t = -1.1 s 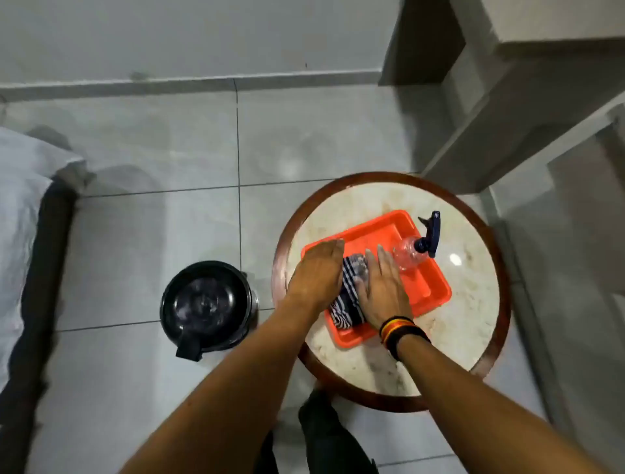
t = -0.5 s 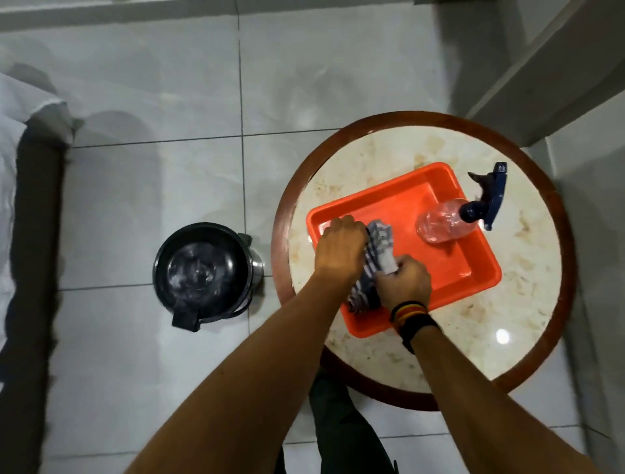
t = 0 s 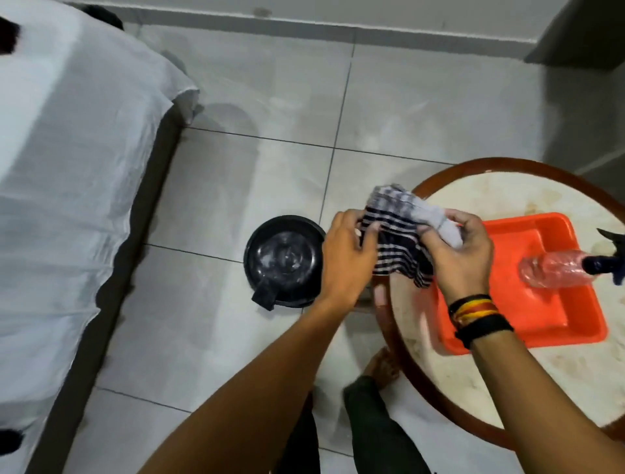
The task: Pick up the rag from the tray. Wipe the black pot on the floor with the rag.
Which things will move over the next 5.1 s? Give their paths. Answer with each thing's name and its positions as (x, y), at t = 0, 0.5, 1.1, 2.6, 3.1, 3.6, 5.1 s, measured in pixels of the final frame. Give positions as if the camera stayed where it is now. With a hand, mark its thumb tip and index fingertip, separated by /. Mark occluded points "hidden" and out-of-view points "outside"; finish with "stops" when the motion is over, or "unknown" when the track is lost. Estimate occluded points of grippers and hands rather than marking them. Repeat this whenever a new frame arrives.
black and white striped rag: (402, 233) (287, 267) (284, 252) (282, 264) (261, 246) (296, 258) (297, 270)
left hand: (375, 222)/(370, 217) (276, 278)/(273, 275) (275, 299)/(241, 276) (277, 304)/(258, 296) (275, 294)/(261, 301) (278, 294)/(263, 298) (280, 296)/(260, 293)
right hand: (423, 229)/(439, 216) (296, 248)/(298, 238) (268, 264)/(268, 243) (278, 289)/(266, 274) (247, 255)/(249, 243) (284, 263)/(294, 244) (282, 292)/(285, 266)

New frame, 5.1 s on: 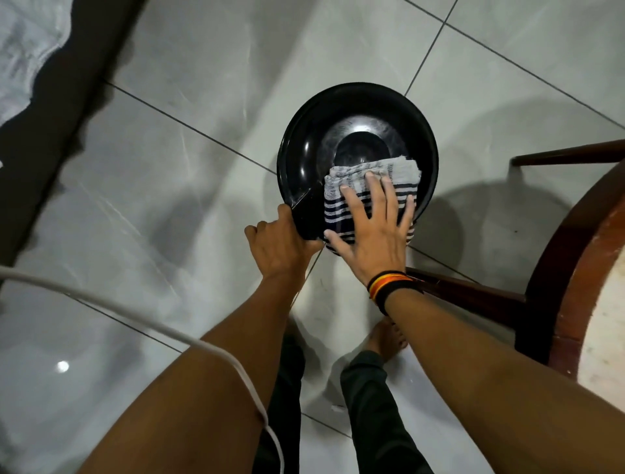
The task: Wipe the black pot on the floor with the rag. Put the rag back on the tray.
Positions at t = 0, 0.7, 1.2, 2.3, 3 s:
black and white striped rag: (371, 202) (397, 182) (362, 130) (401, 163) outside
left hand: (321, 234)/(289, 218) (319, 234)/(289, 222) (320, 234)/(289, 221) (377, 145)/(377, 146) outside
right hand: (331, 231)/(349, 188) (368, 190)/(376, 157) (331, 145)/(339, 105) (409, 163)/(416, 172) outside

